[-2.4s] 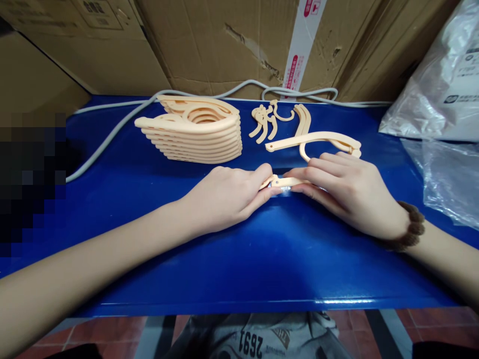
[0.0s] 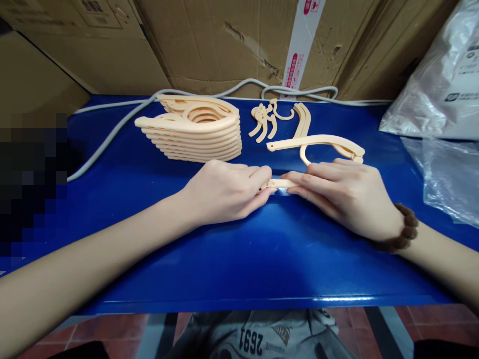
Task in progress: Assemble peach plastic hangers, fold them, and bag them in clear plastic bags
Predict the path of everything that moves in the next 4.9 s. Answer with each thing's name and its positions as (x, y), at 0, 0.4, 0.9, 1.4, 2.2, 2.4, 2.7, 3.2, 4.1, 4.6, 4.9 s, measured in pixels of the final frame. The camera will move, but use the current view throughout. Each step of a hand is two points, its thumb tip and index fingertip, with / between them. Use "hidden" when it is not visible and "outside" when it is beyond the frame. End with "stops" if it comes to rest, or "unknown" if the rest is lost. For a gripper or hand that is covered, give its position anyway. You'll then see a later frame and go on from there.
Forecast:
peach folding plastic hanger: (314, 154) (313, 153) (311, 152) (302, 149) (304, 174) (305, 172) (308, 171) (313, 167) (312, 164) (308, 164) (298, 172)
small peach hanger end piece: (265, 185) (264, 186) (266, 187) (252, 183) (230, 177) (224, 176) (250, 157) (288, 172) (285, 168) (284, 184) (280, 185)
left hand: (272, 186)/(256, 187) (272, 187)/(255, 187) (280, 192)/(261, 185) (273, 182)/(260, 179) (272, 208)/(264, 208) (263, 207)/(269, 209) (266, 199)/(278, 201) (269, 182)/(273, 187) (263, 177)/(265, 173) (273, 184)/(264, 178) (272, 183)/(265, 177)
right hand: (294, 188)/(287, 176) (295, 187)/(284, 175) (293, 188)/(283, 178) (296, 180)/(291, 171) (302, 164)/(298, 165) (303, 162)/(300, 162) (310, 156)/(308, 161) (319, 155)/(321, 161) (317, 157)/(320, 157) (313, 162)/(311, 157) (308, 171)/(301, 166)

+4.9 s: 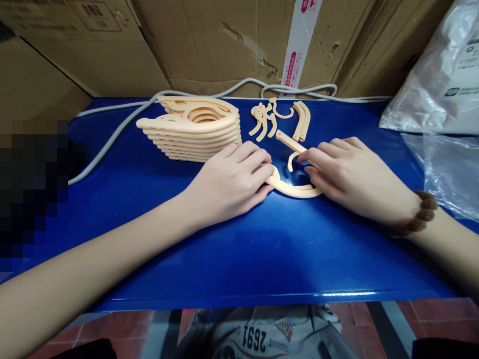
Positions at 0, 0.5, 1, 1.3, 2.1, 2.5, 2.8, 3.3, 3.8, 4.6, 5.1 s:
peach folding plastic hanger: (298, 170) (292, 175) (288, 180) (287, 179) (268, 192) (266, 185) (264, 186) stops
small peach hanger end piece: (281, 183) (278, 184) (278, 181) (277, 178) (274, 174) (272, 173) (269, 170) stops
small peach hanger end piece: (272, 120) (272, 120) (272, 120) (272, 120) (272, 120) (272, 120) (272, 120) (272, 120) (271, 119) (279, 134) (304, 134)
left hand: (272, 181)/(266, 175) (275, 183)/(268, 174) (275, 182)/(268, 169) (273, 183)/(267, 161) (269, 178)/(269, 172) (259, 171)/(267, 169) (253, 168)/(260, 168) (247, 165)/(259, 167) stops
right hand: (309, 169)/(301, 164) (304, 176)/(293, 170) (301, 179)/(292, 177) (298, 179)/(293, 177) (292, 196)/(278, 194) (299, 176)/(294, 175) (295, 177)/(295, 181) (272, 116)/(278, 114) (259, 116)/(272, 114) (267, 127)/(279, 125) (291, 124)/(297, 124)

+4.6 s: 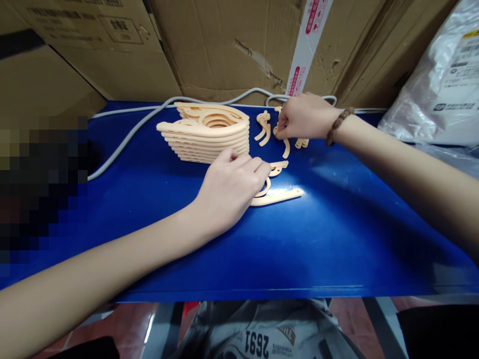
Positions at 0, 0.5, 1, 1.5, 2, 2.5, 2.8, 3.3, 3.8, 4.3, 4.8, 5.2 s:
peach folding plastic hanger: (268, 187) (267, 187) (264, 186) (262, 184) (262, 179) stops
small peach hanger end piece: (284, 141) (308, 141) (320, 168) (327, 166) (307, 172) (309, 179) (314, 183) (311, 186) (310, 189) (312, 191) (311, 190) (314, 183)
left hand: (254, 168)/(263, 173) (255, 167)/(263, 173) (257, 167)/(259, 173) (287, 202)/(282, 191) (288, 194)/(282, 191) (290, 193)/(284, 192) (291, 193)/(286, 191) (291, 195)/(288, 191) (290, 196)/(287, 192) (290, 197)/(285, 195) (289, 194)/(287, 188) (290, 193)/(286, 186)
right hand: (271, 134)/(282, 132) (294, 132)/(300, 132) (322, 159)/(323, 156) (314, 163)/(317, 164) (305, 176)/(299, 182) (306, 180)/(319, 201) (300, 194)/(295, 197) (305, 195)/(294, 184) (305, 194)/(298, 185) (306, 196)/(301, 189) (305, 193)/(298, 190) (299, 188)/(297, 198)

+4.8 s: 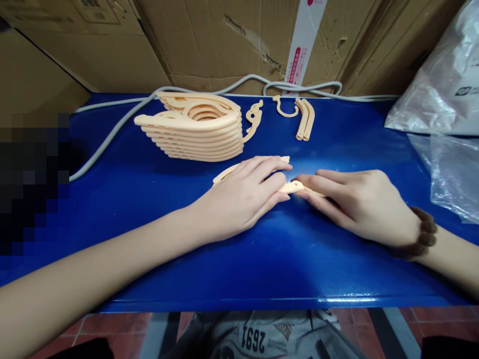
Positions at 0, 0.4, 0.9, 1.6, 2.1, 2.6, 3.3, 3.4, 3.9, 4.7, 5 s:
peach folding plastic hanger: (259, 178) (259, 176) (258, 178) (259, 180) (259, 181) (260, 182) (260, 185) (261, 185) (273, 200) stops
small peach hanger end piece: (311, 191) (315, 183) (311, 189) (309, 193) (311, 194) (313, 196) (313, 200) (314, 201) (329, 222) (332, 245) (311, 205)
left hand: (287, 195)/(285, 187) (287, 194)/(284, 185) (287, 196)/(284, 189) (288, 197)/(284, 191) (287, 198)/(283, 193) (288, 199)/(284, 196) (288, 203)/(283, 199) (288, 204)/(282, 200) (292, 209)/(282, 206) (281, 189)/(282, 168) (277, 187)/(283, 170)
right hand: (305, 194)/(297, 189) (298, 188)/(296, 198) (303, 194)/(300, 191) (303, 195)/(305, 186) (303, 195)/(308, 187) (301, 198)/(314, 192) (299, 202)/(314, 195) (298, 203)/(314, 196) (305, 226)/(323, 218) (306, 306)/(296, 238) (299, 272)/(297, 216)

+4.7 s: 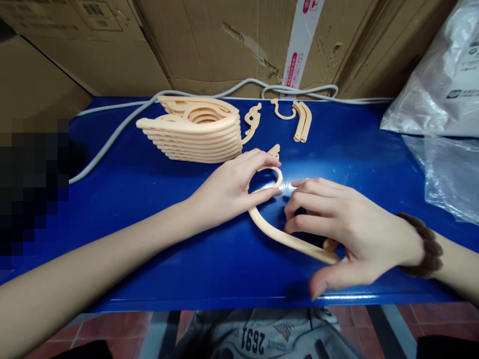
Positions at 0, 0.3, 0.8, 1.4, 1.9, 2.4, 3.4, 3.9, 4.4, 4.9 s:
peach folding plastic hanger: (269, 202) (270, 203) (268, 202) (269, 194) (267, 191) (270, 185) (293, 187) (289, 195) (289, 197) (289, 168)
small peach hanger end piece: (328, 242) (307, 205) (283, 207) (281, 208) (278, 200) (276, 192) (296, 172) (287, 181) (291, 182) (283, 145)
left hand: (279, 189)/(280, 169) (275, 187)/(280, 171) (271, 188)/(282, 177) (261, 183)/(279, 172) (258, 177)/(280, 169) (250, 173)/(277, 168) (275, 197)/(286, 167) (288, 233)/(287, 156) (287, 220)/(291, 169) (273, 205)/(309, 97)
right hand: (303, 301)/(294, 237) (296, 269)/(295, 216) (298, 245)/(283, 238) (301, 230)/(283, 228) (302, 227)/(279, 222) (306, 203)/(277, 193) (295, 208)/(284, 160) (297, 209)/(278, 172) (309, 178)/(298, 148) (307, 180)/(295, 155)

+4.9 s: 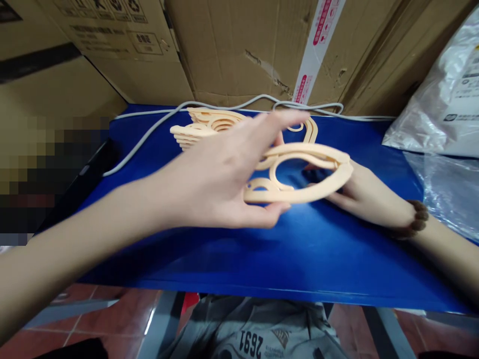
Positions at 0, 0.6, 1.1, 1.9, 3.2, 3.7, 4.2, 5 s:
peach folding plastic hanger: (296, 174) (219, 114) (219, 117) (220, 120) (219, 119) (220, 119) (219, 118) (215, 119)
left hand: (281, 203)/(314, 121) (210, 130)/(222, 70) (207, 132)/(222, 77) (189, 139)/(205, 86) (190, 133)/(198, 82) (191, 133)/(198, 82) (189, 135)/(199, 83) (286, 192)/(288, 173)
right hand: (311, 187)/(301, 164) (306, 193)/(294, 170) (306, 192)/(294, 170) (306, 192)/(295, 171) stops

